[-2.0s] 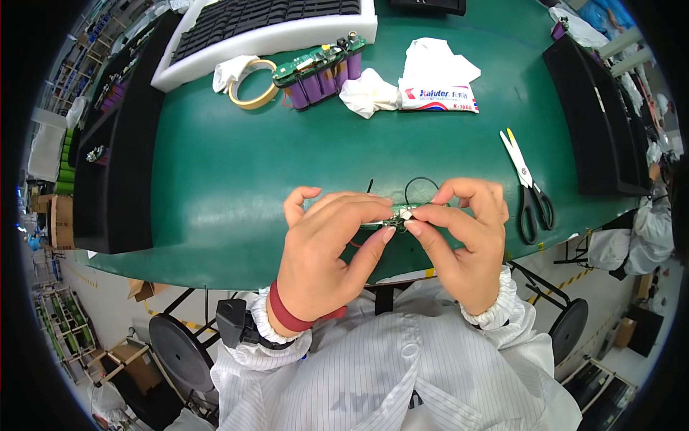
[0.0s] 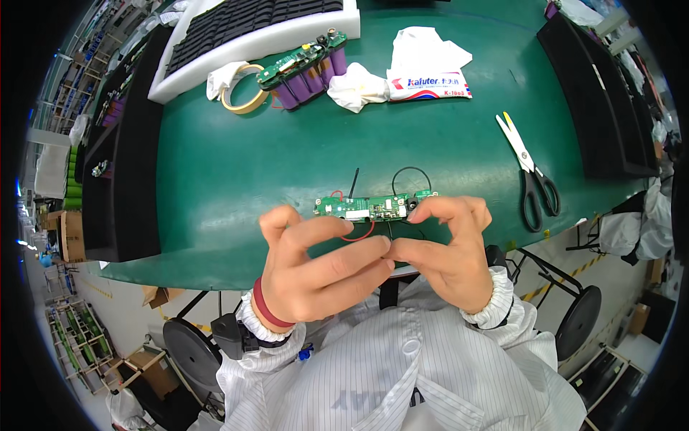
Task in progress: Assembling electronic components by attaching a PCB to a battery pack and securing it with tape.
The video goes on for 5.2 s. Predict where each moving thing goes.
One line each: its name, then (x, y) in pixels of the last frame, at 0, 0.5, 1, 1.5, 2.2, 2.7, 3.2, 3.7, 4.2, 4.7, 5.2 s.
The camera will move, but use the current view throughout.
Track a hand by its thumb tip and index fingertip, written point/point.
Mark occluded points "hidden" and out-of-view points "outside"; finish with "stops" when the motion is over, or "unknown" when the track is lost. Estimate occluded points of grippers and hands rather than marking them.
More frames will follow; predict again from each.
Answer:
left hand: (367, 265)/(382, 259) (392, 299)/(396, 300) (416, 332)/(415, 301) (413, 315)/(399, 259) (393, 264)/(401, 247) (396, 261)/(402, 230) (394, 279)/(394, 255) (403, 216)/(389, 212) (404, 223)/(392, 214) (398, 219)/(385, 217) (399, 198)/(385, 208)
right hand: (406, 256)/(390, 247) (419, 271)/(418, 266) (408, 289)/(401, 280) (408, 294)/(396, 288) (415, 267)/(411, 247) (406, 239)/(399, 223) (416, 212)/(411, 201) (416, 215)/(412, 207) (415, 223)/(416, 215) (418, 221)/(413, 205) (410, 217)/(414, 211)

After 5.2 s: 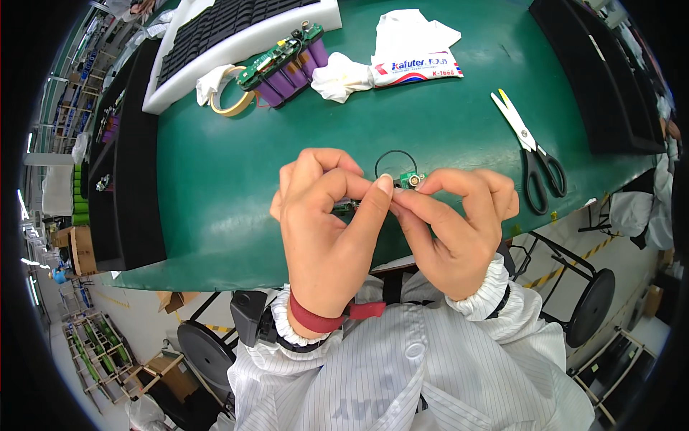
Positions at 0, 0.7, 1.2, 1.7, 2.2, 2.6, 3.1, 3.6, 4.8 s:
purple battery pack with green circuit board and wires: (361, 197) (374, 193) (372, 193) (378, 192) (368, 194) stops
left hand: (385, 188)/(371, 199) (359, 180)/(357, 181) (357, 185)/(359, 177) (387, 199)/(378, 207) (373, 197)/(366, 202) (369, 189)/(365, 202) (373, 202)/(369, 207) (369, 198)/(363, 209) (369, 186)/(367, 201)
right hand: (401, 207)/(402, 201) (414, 194)/(416, 189) (403, 197)/(402, 192) (406, 207)/(408, 200) (388, 206)/(388, 197) (396, 206)/(388, 197) (391, 210)/(393, 201) (400, 208)/(391, 200) (392, 203)/(390, 191)

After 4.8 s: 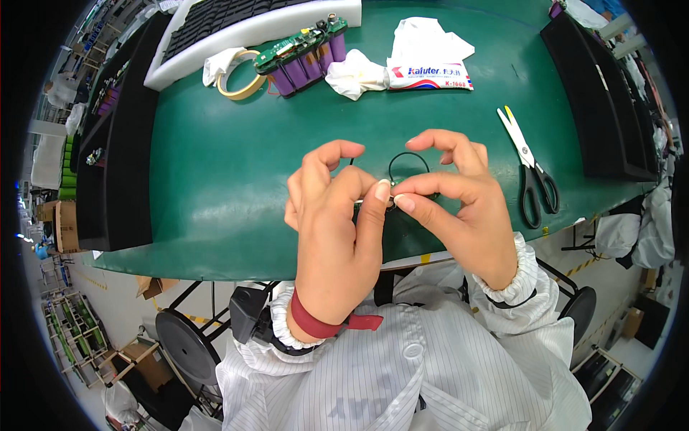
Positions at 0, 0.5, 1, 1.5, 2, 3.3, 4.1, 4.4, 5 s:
purple battery pack with green circuit board and wires: (376, 194) (349, 201) (356, 196) (349, 194) (354, 191) (382, 197) (381, 194) (380, 198) (373, 199)
left hand: (382, 187)/(378, 201) (338, 184)/(333, 204) (345, 174)/(336, 182) (336, 170)/(331, 186) (337, 167)/(336, 175) (378, 195)/(374, 193) (370, 194)/(366, 178) (391, 211)/(371, 180) (386, 210)/(364, 178)
right hand: (403, 206)/(401, 194) (373, 211)/(380, 208) (371, 202)/(378, 202) (367, 198)/(375, 188) (371, 201)/(381, 193) (422, 207)/(421, 203) (425, 199)/(426, 201) (424, 202)/(428, 205) (409, 209)/(413, 210)

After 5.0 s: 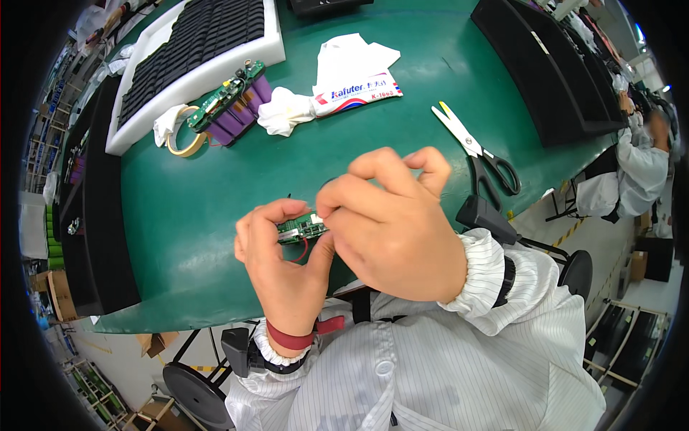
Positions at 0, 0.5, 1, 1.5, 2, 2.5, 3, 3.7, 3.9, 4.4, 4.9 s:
purple battery pack with green circuit board and wires: (312, 227) (314, 229) (313, 236) (287, 241) (287, 239) (307, 232) (308, 232) (286, 234) (280, 239) (306, 231) (311, 228)
left hand: (332, 234)/(300, 209) (325, 228)/(317, 217) (324, 230)/(317, 224) (306, 239)/(286, 221) (305, 235)/(286, 228) (314, 234)/(303, 219) (319, 232)/(307, 218) (306, 237)/(293, 222) (305, 236)/(293, 223) (315, 233)/(302, 219) (318, 231)/(309, 214)
right hand: (347, 230)/(347, 230) (349, 214)/(349, 223) (346, 212)/(345, 218) (328, 205)/(327, 199) (340, 217)/(339, 216) (333, 193)/(335, 192) (348, 205)/(334, 196) (316, 220)/(312, 197) (314, 217)/(310, 194) (331, 205)/(329, 201) (357, 208)/(333, 198)

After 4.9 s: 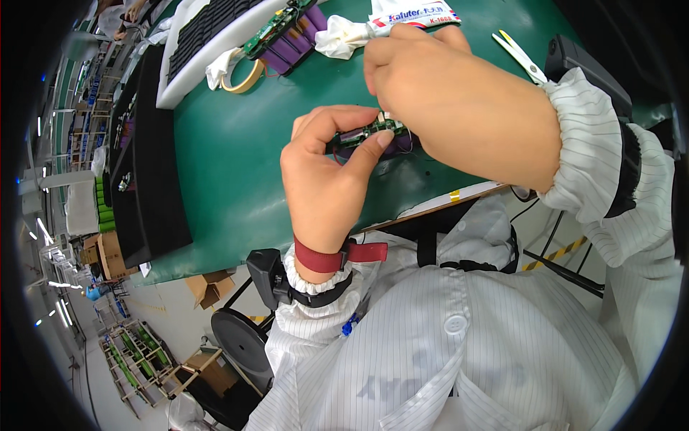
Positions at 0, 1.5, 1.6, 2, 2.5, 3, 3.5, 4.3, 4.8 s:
purple battery pack with green circuit board and wires: (374, 137) (376, 135) (376, 135) (381, 132) (375, 126) (378, 124) (381, 127) stops
left hand: (381, 143)/(371, 124) (383, 139)/(372, 124) (383, 138)/(372, 123) (383, 133)/(369, 114) (368, 107)/(351, 93) (367, 106)/(350, 90) (372, 114)/(358, 92) (373, 113)/(358, 91) (374, 116)/(358, 97)
right hand: (422, 115)/(396, 103) (429, 122)/(401, 104) (430, 122)/(402, 104) (411, 126)/(424, 112) (380, 117)/(384, 94) (392, 129)/(396, 105) (398, 129)/(402, 105) (404, 122)/(407, 95) (414, 132)/(417, 104)

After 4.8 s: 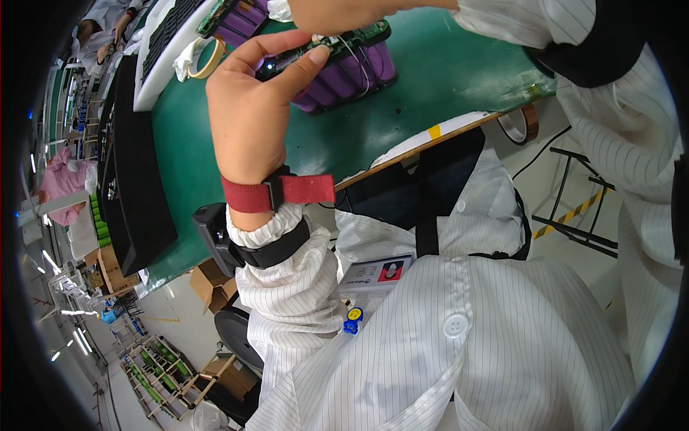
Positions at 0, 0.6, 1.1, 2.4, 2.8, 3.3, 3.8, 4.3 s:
purple battery pack with green circuit board and wires: (332, 66) (333, 72) (332, 73) (356, 58) (305, 98) (291, 115) (282, 111) (281, 103)
left hand: (323, 52)/(306, 39) (331, 65)/(319, 57) (334, 64)/(321, 55) (370, 77)/(347, 51) (323, 107)/(296, 84) (318, 132)/(291, 108) (315, 136)/(290, 106) (313, 124)/(289, 96)

